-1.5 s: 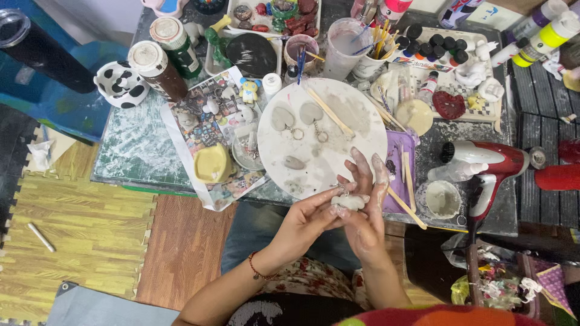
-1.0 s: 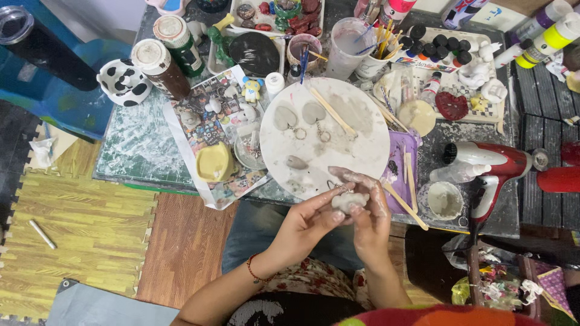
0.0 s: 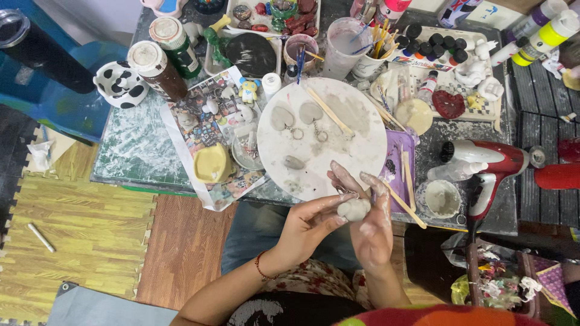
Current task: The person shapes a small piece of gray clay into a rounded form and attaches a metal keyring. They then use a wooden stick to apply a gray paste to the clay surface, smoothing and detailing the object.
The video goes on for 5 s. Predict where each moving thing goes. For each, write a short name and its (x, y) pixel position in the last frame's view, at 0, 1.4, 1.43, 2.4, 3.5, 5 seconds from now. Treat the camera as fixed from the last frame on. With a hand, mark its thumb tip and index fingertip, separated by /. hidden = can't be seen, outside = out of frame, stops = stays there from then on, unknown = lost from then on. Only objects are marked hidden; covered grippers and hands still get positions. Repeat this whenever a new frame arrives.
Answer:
gray clay charm with keyring: (353, 209) (350, 214) (349, 214) (353, 214) (358, 207) (363, 184)
small clear spray bottle: (456, 170) (456, 170) (456, 170) (456, 170) (456, 170) (433, 221)
left hand: (342, 221)/(350, 197) (340, 227)/(347, 201) (340, 227)/(346, 200) (344, 229)/(350, 200) (348, 210)/(349, 202) (360, 194)/(366, 165)
right hand: (365, 219)/(364, 173) (344, 225)/(355, 223) (343, 228)/(355, 226) (361, 248)/(382, 215) (374, 200)/(371, 189) (472, 220)/(442, 185)

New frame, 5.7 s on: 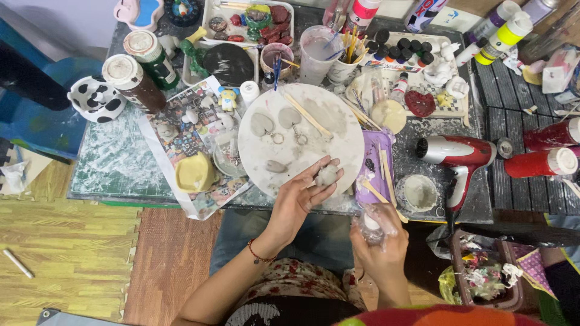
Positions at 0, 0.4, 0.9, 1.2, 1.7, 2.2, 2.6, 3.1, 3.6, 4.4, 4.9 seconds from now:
gray clay charm with keyring: (327, 175) (323, 172) (324, 173) (327, 175) (323, 179) (326, 184) (325, 184) (326, 188) (333, 208) stops
small clear spray bottle: (372, 225) (381, 231) (383, 222) (400, 212) (418, 146) stops
left hand: (308, 177)/(328, 161) (302, 172)/(324, 160) (314, 179)/(325, 160) (324, 183)/(329, 159) (323, 184)/(328, 162) (330, 195)/(332, 164) (328, 193)/(330, 164) (330, 200)/(332, 167) (333, 223)/(340, 188) (334, 220)/(340, 187) (328, 219)/(333, 198)
right hand: (353, 222)/(373, 209) (363, 228)/(379, 217) (363, 220)/(384, 209) (381, 208)/(416, 188) (412, 151)/(444, 122) (410, 151)/(449, 125) (376, 196)/(386, 187) (374, 198)/(387, 189) (347, 222)/(371, 207) (341, 219)/(354, 200) (341, 219)/(351, 195)

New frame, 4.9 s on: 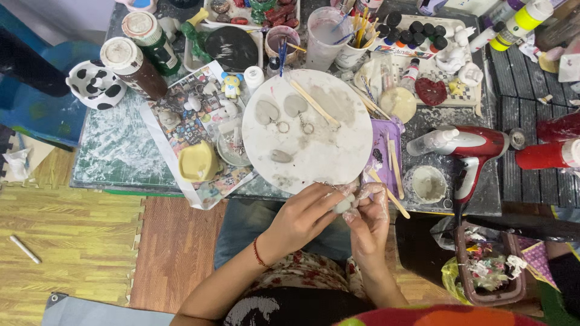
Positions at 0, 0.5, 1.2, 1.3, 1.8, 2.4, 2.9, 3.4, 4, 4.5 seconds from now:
gray clay charm with keyring: (343, 204) (344, 205) (344, 204) (344, 204) (342, 203) (343, 203) (346, 205) (344, 205) (340, 199) (355, 197)
left hand: (336, 213)/(342, 192) (337, 213)/(346, 190) (338, 214)/(343, 192) (337, 214)/(344, 193) (338, 215)/(344, 190) (338, 215)/(344, 189) (336, 214)/(344, 193) (338, 218)/(345, 190) (344, 215)/(348, 178) (357, 213)/(363, 179)
right hand: (349, 213)/(360, 188) (351, 215)/(359, 183) (352, 212)/(358, 183) (352, 211)/(357, 182) (351, 216)/(360, 191) (350, 217)/(362, 192) (348, 216)/(359, 190) (352, 215)/(360, 191) (360, 217)/(372, 206) (414, 234)/(415, 232)

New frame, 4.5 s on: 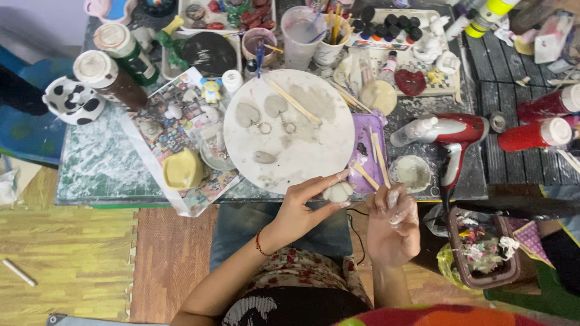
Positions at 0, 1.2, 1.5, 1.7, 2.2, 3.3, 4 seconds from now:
gray clay charm with keyring: (337, 192) (377, 207) (375, 212) (373, 211) (372, 212) (367, 217) (368, 221)
left hand: (341, 207)/(343, 173) (374, 221)/(385, 190) (374, 224)/(385, 196) (371, 221)/(381, 196) (369, 224)/(378, 198) (364, 228)/(374, 203) (362, 232)/(372, 209)
right hand: (397, 223)/(399, 221) (392, 221)/(404, 190) (379, 228)/(385, 192) (374, 225)/(380, 195) (369, 222)/(378, 196) (375, 234)/(375, 203) (367, 231)/(371, 205)

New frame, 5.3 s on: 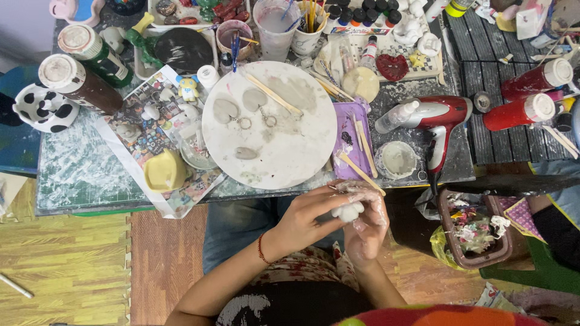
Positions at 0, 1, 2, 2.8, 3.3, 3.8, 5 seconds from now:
gray clay charm with keyring: (348, 211) (346, 210) (344, 208) (349, 212) (348, 212) (348, 212) (298, 26)
left hand: (347, 223)/(353, 196) (347, 222)/(350, 195) (343, 222)/(348, 193) (341, 222)/(348, 201) (342, 222)/(347, 202) (346, 221)/(351, 199) (299, 47)/outside
right hand: (357, 226)/(355, 196) (358, 225)/(355, 192) (353, 221)/(357, 195) (352, 222)/(361, 197) (353, 225)/(360, 197) (358, 226)/(358, 201) (310, 48)/(316, 5)

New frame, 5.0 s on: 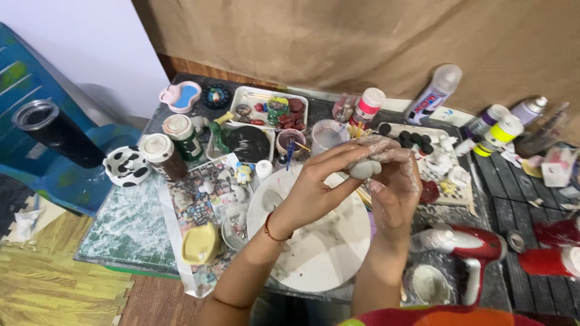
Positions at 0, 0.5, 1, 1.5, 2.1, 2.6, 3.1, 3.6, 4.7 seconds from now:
gray clay charm with keyring: (364, 168) (363, 168) (360, 167) (361, 164) (359, 163) (360, 166) (349, 163) (346, 188) (340, 195)
left hand: (361, 181)/(369, 150) (355, 181)/(370, 151) (358, 178)/(367, 146) (353, 177)/(369, 146) (354, 176)/(367, 145) (355, 177)/(368, 145) (344, 178)/(364, 141) (341, 199)/(360, 173) (338, 204)/(344, 190)
right hand: (372, 186)/(381, 158) (368, 178)/(379, 160) (365, 178)/(375, 160) (367, 171)/(377, 155) (367, 173)/(375, 151) (367, 176)/(375, 155) (384, 164)/(381, 169) (369, 220)/(377, 214) (382, 213)/(382, 207)

